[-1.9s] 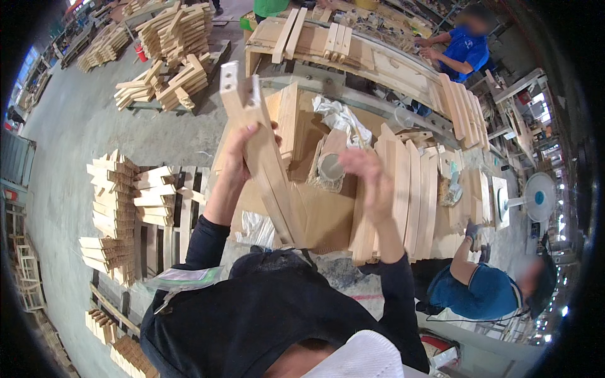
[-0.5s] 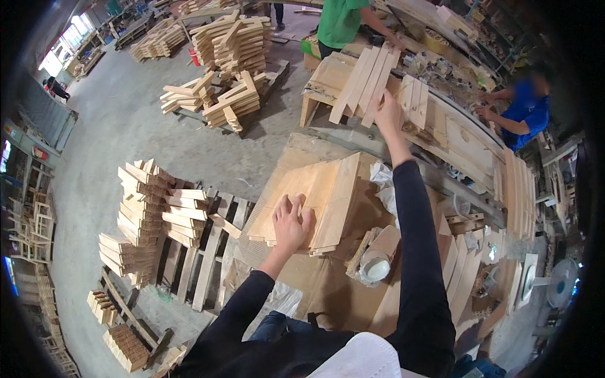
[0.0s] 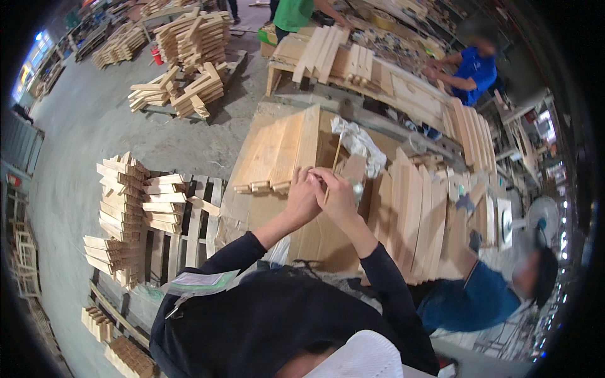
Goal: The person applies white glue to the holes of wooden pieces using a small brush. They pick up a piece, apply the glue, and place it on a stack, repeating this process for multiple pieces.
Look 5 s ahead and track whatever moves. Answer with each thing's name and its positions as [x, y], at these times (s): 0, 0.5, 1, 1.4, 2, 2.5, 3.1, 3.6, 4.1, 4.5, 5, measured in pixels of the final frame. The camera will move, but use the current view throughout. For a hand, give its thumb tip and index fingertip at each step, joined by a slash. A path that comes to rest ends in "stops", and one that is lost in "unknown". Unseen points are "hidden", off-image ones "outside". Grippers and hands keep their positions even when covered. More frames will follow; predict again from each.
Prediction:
small glue brush: [334, 165] [295, 192] [290, 195] [325, 210] [386, 246] [375, 238] [295, 191] hidden hidden hidden [236, 206]
pair of drilled wooden pieces: [306, 142] [306, 142] [306, 142] [306, 142] [303, 140] [306, 140] [304, 216] [253, 206] [175, 263] [174, 275] [211, 233]
left hand: [324, 195]/[324, 176] [293, 239]/[290, 207] [289, 241]/[286, 211] [331, 252]/[336, 224] [299, 168]/[284, 148] [311, 170]/[293, 150] [283, 241]/[311, 235] [253, 218]/[240, 194] [192, 263]/[169, 252] [201, 272]/[171, 256] [237, 249]/[217, 219]
right hand: [315, 178]/[313, 174] [271, 214]/[276, 209] [266, 222]/[268, 212] [321, 235]/[324, 225] [373, 243]/[373, 234] [358, 235]/[357, 227] [334, 212]/[310, 180] [263, 192]/[261, 183] [165, 253]/[166, 243] [172, 270]/[167, 256] [220, 230]/[220, 202]

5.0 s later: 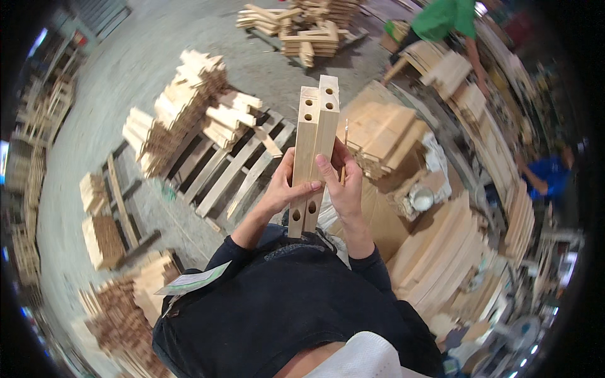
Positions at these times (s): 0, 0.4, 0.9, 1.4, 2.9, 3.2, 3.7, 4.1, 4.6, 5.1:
small glue brush: [345, 146] [408, 184] [432, 230] [422, 222] [469, 214] [472, 202] [475, 199] [466, 224] [469, 219] [482, 207]
pair of drilled wooden pieces: [313, 156] [410, 172] [447, 187] [446, 194] [451, 216] [461, 217] [471, 219] [474, 221] stops
left hand: [320, 186]/[311, 149] [366, 195]/[371, 170] [395, 180]/[402, 174] [403, 179]/[403, 165] [405, 217]/[412, 188] [408, 226]/[418, 192] [412, 234]/[424, 197] [414, 237]/[426, 201] [415, 242]/[425, 205] [416, 244]/[427, 208]
right hand: [318, 159]/[327, 135] [384, 193]/[409, 178] [443, 244]/[438, 231] [419, 216]/[418, 216] [477, 222]/[473, 220] [482, 208]/[477, 205] [481, 207]/[479, 204] [475, 231]/[472, 232] [480, 224]/[475, 228] [494, 211]/[490, 213]

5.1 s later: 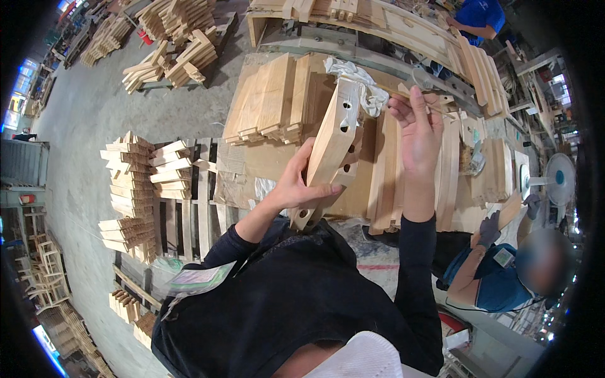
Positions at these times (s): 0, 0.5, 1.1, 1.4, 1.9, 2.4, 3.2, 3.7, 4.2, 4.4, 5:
small glue brush: [399, 96] [409, 98] [418, 93] [413, 79] [410, 68] [378, 136] [368, 149] [379, 120] [375, 122] [375, 133] [378, 158]
pair of drilled wooden pieces: [330, 153] [328, 152] [329, 155] [332, 157] [330, 157] [304, 164] [301, 161] [310, 163] [313, 164] stops
left hand: [341, 190]/[334, 144] [341, 182]/[332, 140] [343, 187]/[334, 144] [344, 190]/[337, 146] [341, 189]/[336, 145] [306, 168]/[309, 150] [308, 168]/[311, 154] [317, 176]/[317, 150] [320, 179]/[318, 150] stops
right hand: [417, 92]/[415, 96] [386, 100]/[386, 102] [392, 91]/[401, 96] [387, 78]/[393, 87] [391, 70]/[393, 76] [374, 133]/[376, 137] [371, 144]/[367, 145] [395, 119]/[389, 121] [387, 122]/[385, 121] [386, 133]/[386, 132] [393, 154]/[394, 162]

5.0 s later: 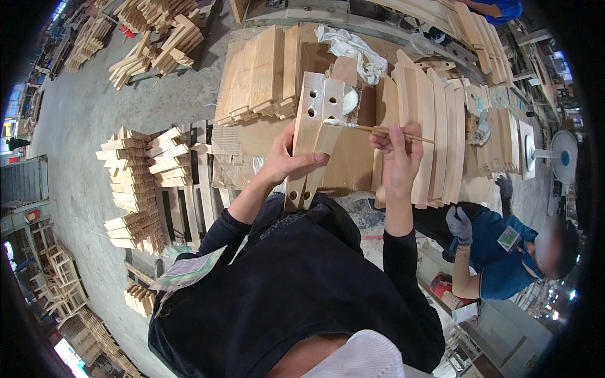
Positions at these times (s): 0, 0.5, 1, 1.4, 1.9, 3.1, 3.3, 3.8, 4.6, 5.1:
small glue brush: [380, 131] [382, 99] [407, 108] [394, 89] [410, 79] [414, 116] [409, 120] [401, 121] [401, 60] [399, 24]
pair of drilled wooden pieces: [314, 141] [316, 141] [313, 139] [320, 140] [318, 140] [325, 138] [334, 143] [334, 121] [385, 19] outside
left hand: [323, 158]/[317, 126] [325, 160]/[317, 122] [324, 156]/[315, 122] [331, 156]/[320, 123] [331, 155]/[320, 122] [330, 151]/[335, 123] [339, 158]/[342, 128] [340, 130]/[342, 108] [359, 18]/[340, 13] [275, 80]/[247, 60]
right hand: [396, 127]/[398, 135] [400, 95]/[399, 104] [419, 97]/[419, 103] [372, 90]/[382, 95] [396, 71]/[401, 77] [432, 117]/[426, 122] [422, 121]/[418, 123] [408, 136]/[406, 128] [383, 46]/[392, 37] outside

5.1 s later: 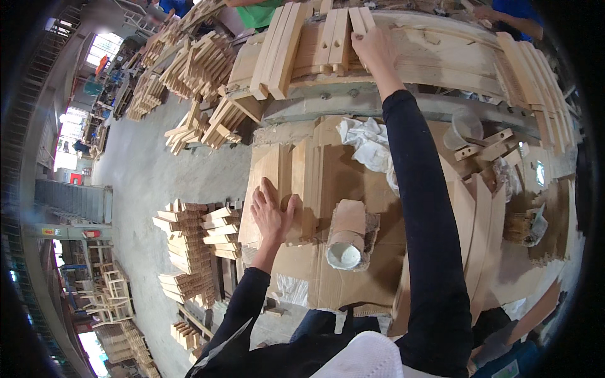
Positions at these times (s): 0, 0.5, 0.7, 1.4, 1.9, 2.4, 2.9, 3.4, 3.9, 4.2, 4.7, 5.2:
small glue brush: [427, 123] [424, 67] [469, 159] [452, 247] [455, 245] [453, 245] [456, 238] [458, 242] [455, 247] [456, 246] [454, 250] [455, 241]
left hand: [293, 199]/[261, 180] [293, 193]/[261, 176] [294, 186]/[264, 170] [296, 177]/[267, 161] [296, 175]/[268, 160] [296, 174]/[269, 161] [295, 173]/[270, 159] [291, 175]/[266, 159] [292, 180]/[267, 164] [295, 182]/[270, 165] [295, 185]/[270, 168] [295, 188]/[269, 162]
right hand: [353, 36]/[367, 37] [389, 79]/[409, 60] [428, 183]/[443, 161] [428, 256]/[443, 237] [428, 254]/[444, 237] [426, 252]/[445, 235] stops

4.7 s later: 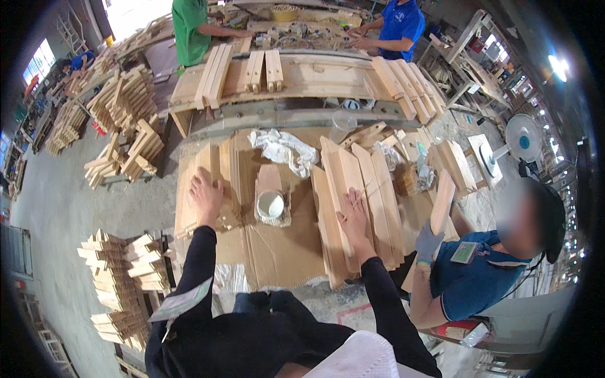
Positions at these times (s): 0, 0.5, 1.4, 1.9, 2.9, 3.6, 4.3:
small glue brush: [357, 203] [355, 196] [353, 192] [354, 193] [356, 193] [354, 196] [359, 196]
left hand: [219, 182]/[198, 169] [219, 186]/[197, 166] [220, 217]/[202, 194] [222, 222]/[203, 195] [220, 224]/[203, 197] [219, 224]/[204, 196] [223, 221]/[205, 196]

